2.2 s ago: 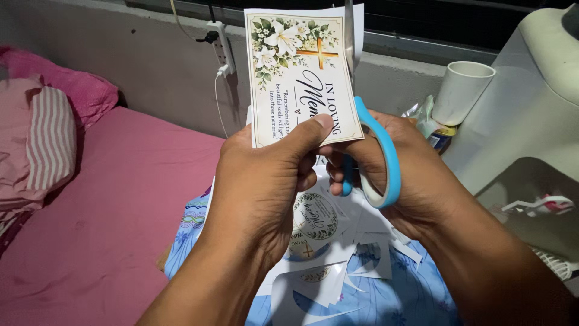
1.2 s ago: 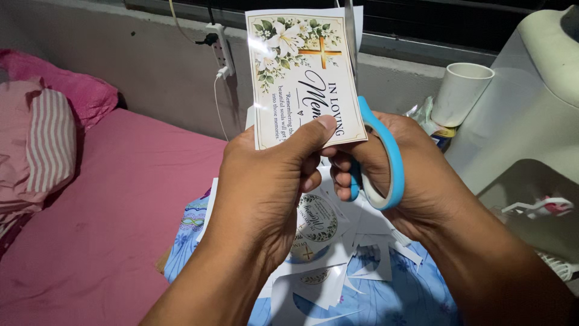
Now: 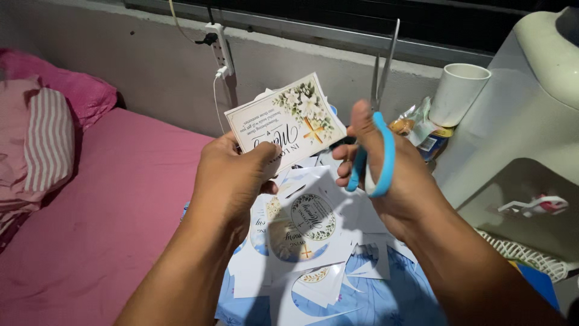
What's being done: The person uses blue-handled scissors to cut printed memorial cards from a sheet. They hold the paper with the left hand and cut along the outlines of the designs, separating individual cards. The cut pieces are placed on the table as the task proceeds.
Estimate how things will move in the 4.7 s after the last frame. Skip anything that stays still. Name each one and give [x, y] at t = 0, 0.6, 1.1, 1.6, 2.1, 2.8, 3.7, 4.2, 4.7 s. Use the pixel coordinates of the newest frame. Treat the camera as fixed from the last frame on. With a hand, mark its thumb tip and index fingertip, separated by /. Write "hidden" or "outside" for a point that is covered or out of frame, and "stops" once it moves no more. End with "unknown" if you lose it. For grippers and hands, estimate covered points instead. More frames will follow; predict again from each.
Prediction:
blue-handled scissors: [375, 120] [381, 120] [381, 113] [360, 115] [317, 133] [321, 122] [323, 121] [323, 119] [323, 115]
memorial card with cross and lilies: [285, 122] [289, 107] [269, 102] [217, 76] [206, 47] [216, 50] [218, 54] [215, 51] [211, 46]
left hand: [277, 149]/[277, 141] [295, 130]/[295, 128] [305, 122]/[310, 130] [276, 94]/[279, 100] [259, 57]/[264, 61] [275, 66]/[280, 70] [275, 68]/[282, 71] [275, 62]/[280, 65] [275, 58]/[281, 61]
right hand: [364, 111]/[346, 139] [336, 130]/[350, 126] [333, 130]/[350, 117] [337, 112]/[324, 136] [325, 134]/[294, 169] [332, 119]/[296, 159] [327, 121]/[299, 159] [327, 121]/[302, 161] [323, 118]/[308, 162]

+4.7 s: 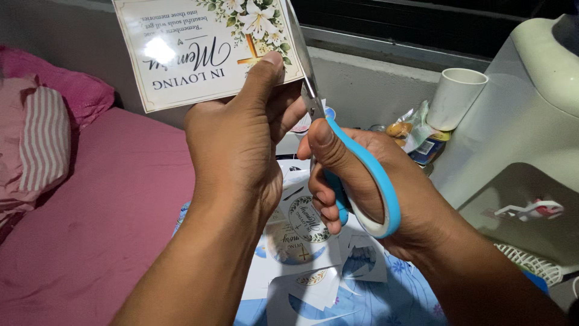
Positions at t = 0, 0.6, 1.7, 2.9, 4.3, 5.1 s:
blue-handled scissors: [320, 118] [322, 116] [323, 113] [336, 100] [340, 104] [351, 117]
memorial card with cross and lilies: [207, 47] [207, 43] [218, 43] [232, 45] [236, 48] [233, 62]
left hand: [273, 60]/[278, 63] [271, 59]/[277, 60] [278, 61]/[283, 64] [299, 75]/[298, 74] [302, 75]/[299, 71] [296, 88]/[297, 91]
right hand: [320, 121]/[305, 165] [320, 120]/[306, 163] [336, 113]/[300, 158] [341, 95]/[307, 145] [328, 106]/[315, 149] [339, 114]/[328, 155]

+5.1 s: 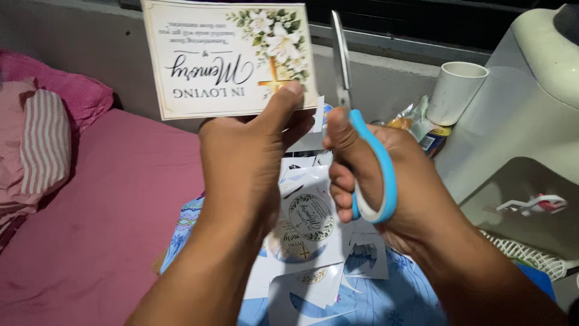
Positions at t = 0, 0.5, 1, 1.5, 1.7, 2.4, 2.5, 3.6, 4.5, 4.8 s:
blue-handled scissors: [350, 113] [408, 91] [405, 91] [316, 131] [317, 126] [319, 114] [319, 114] [322, 108] [331, 104] [332, 106]
memorial card with cross and lilies: [231, 60] [292, 78] [299, 64] [224, 20] [230, 24] [236, 26] [236, 26] [233, 21] stops
left hand: [294, 85]/[295, 88] [294, 138]/[300, 146] [323, 114]/[329, 121] [254, 55]/[261, 60] [261, 60]/[267, 63] [268, 58]/[271, 62] [266, 57]/[271, 61] [264, 50]/[271, 52] [266, 40]/[273, 42] [269, 39]/[275, 41]
right hand: [338, 111]/[328, 152] [362, 112]/[370, 107] [355, 103]/[362, 98] [327, 135]/[292, 170] [325, 124]/[291, 165] [328, 119]/[298, 160] [326, 117]/[297, 159] [324, 112]/[304, 159] [320, 113]/[307, 157] [318, 116]/[305, 156]

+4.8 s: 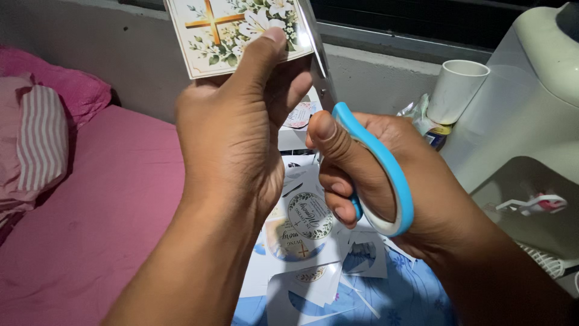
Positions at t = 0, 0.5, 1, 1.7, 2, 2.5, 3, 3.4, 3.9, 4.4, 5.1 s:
blue-handled scissors: [334, 103] [334, 98] [340, 93] [343, 87] [344, 87] [343, 86] [344, 86] stops
memorial card with cross and lilies: [237, 11] [259, 18] [265, 21] [272, 19] stops
left hand: [271, 33]/[277, 36] [287, 58]/[296, 67] [298, 63]/[303, 71] [302, 59]/[306, 64] [287, 57]/[293, 56] stops
right hand: [319, 113]/[306, 153] [350, 92]/[308, 145] [354, 86]/[311, 139] [346, 80]/[303, 135] [348, 81]/[298, 129] [349, 81]/[301, 130] [346, 81]/[311, 141] [342, 85]/[320, 141] stops

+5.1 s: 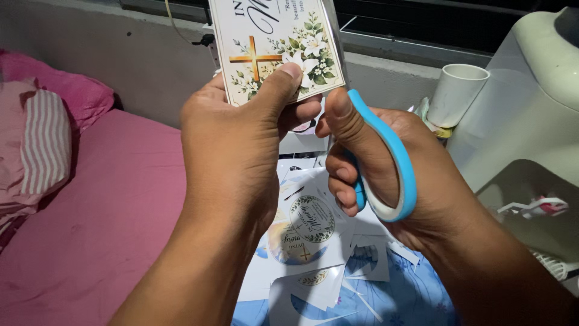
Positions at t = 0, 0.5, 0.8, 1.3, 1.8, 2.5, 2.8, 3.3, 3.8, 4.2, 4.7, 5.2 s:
blue-handled scissors: [349, 92] [367, 87] [367, 89] [368, 88] [369, 84] [370, 82] [370, 82] [370, 83] [369, 92] [360, 154] [359, 193] [353, 200]
memorial card with cross and lilies: [274, 26] [301, 42] [302, 45] [300, 44] [299, 43] [301, 42] [300, 41] [299, 41] [295, 47] [267, 139] [294, 121] [295, 120]
left hand: [291, 65]/[294, 62] [315, 82]/[325, 86] [317, 81]/[325, 89] [314, 83]/[320, 85] [314, 84]/[320, 83] [317, 85]/[321, 81] [316, 84]/[321, 83] [315, 84]/[321, 81] [309, 89]/[312, 83] [267, 166]/[271, 169] [278, 139]/[282, 150] [301, 240]/[274, 201]
right hand: [341, 91]/[321, 144] [383, 69]/[319, 124] [385, 69]/[322, 125] [378, 69]/[334, 138] [377, 70]/[331, 140] [372, 67]/[333, 140] [364, 70]/[330, 136] [358, 75]/[331, 142] [355, 90]/[333, 147] [370, 140]/[335, 179] [336, 195]/[347, 225] [332, 209]/[338, 231]

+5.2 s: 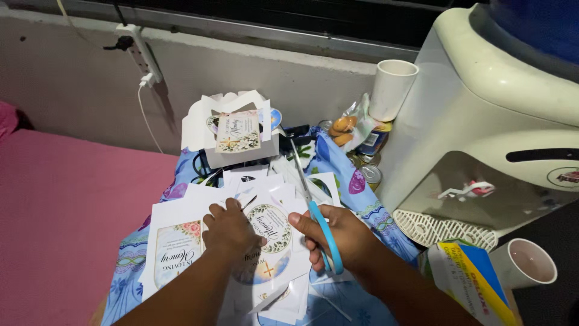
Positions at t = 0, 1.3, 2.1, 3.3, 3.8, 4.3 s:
blue-handled scissors: [311, 203] [318, 198] [308, 164] [283, 113] [268, 111] [269, 96]
sheet with round green wreath design: [266, 226] [258, 206] [239, 173] [126, 56] [116, 38] [124, 29]
left hand: [268, 246]/[236, 210] [251, 202]/[236, 171] [210, 155]/[202, 150] [186, 76]/[195, 71] [176, 53]/[191, 54] [191, 50]/[200, 45]
right hand: [291, 216]/[300, 236] [298, 210]/[307, 219] [286, 188]/[294, 176] [292, 117]/[257, 147] [276, 117]/[251, 154] [280, 93]/[245, 139]

